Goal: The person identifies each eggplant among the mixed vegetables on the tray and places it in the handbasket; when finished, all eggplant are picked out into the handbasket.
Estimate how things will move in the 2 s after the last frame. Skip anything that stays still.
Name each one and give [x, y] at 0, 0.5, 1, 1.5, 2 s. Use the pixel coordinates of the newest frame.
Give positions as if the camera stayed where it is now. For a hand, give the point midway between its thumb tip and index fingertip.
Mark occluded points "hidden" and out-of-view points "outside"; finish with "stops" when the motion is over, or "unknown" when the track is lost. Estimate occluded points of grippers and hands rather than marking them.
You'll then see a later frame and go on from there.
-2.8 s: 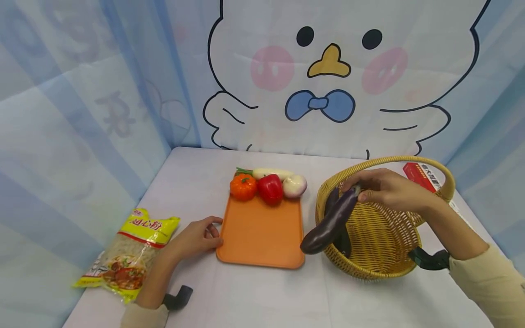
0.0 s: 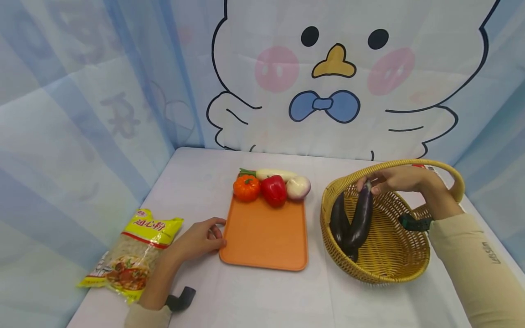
dark purple eggplant: [362, 218] [363, 222] [364, 226] [372, 233] [369, 236]
right hand: [362, 192] [366, 196] [366, 198] [369, 206] [364, 208]

